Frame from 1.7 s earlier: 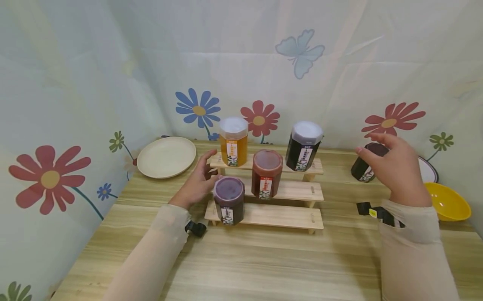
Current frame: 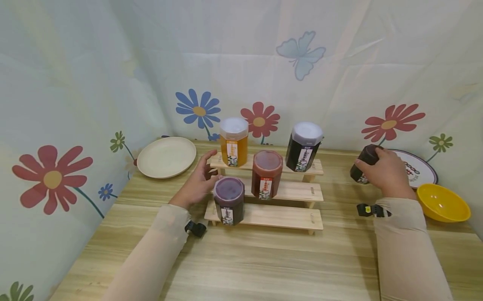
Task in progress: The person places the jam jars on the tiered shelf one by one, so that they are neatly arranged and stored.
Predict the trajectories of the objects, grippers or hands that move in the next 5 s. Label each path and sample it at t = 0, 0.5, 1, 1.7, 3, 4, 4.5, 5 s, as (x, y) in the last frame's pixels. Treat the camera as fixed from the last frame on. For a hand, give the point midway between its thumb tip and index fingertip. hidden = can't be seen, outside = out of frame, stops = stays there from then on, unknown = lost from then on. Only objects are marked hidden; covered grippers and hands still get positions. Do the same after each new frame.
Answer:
dark jam jar with dark purple lid: (365, 165) (361, 169) (360, 169) (358, 172) (350, 184) (326, 206) (324, 209) (321, 209)
right hand: (360, 154) (364, 158) (362, 159) (355, 162) (338, 169) (317, 196) (316, 200) (313, 199)

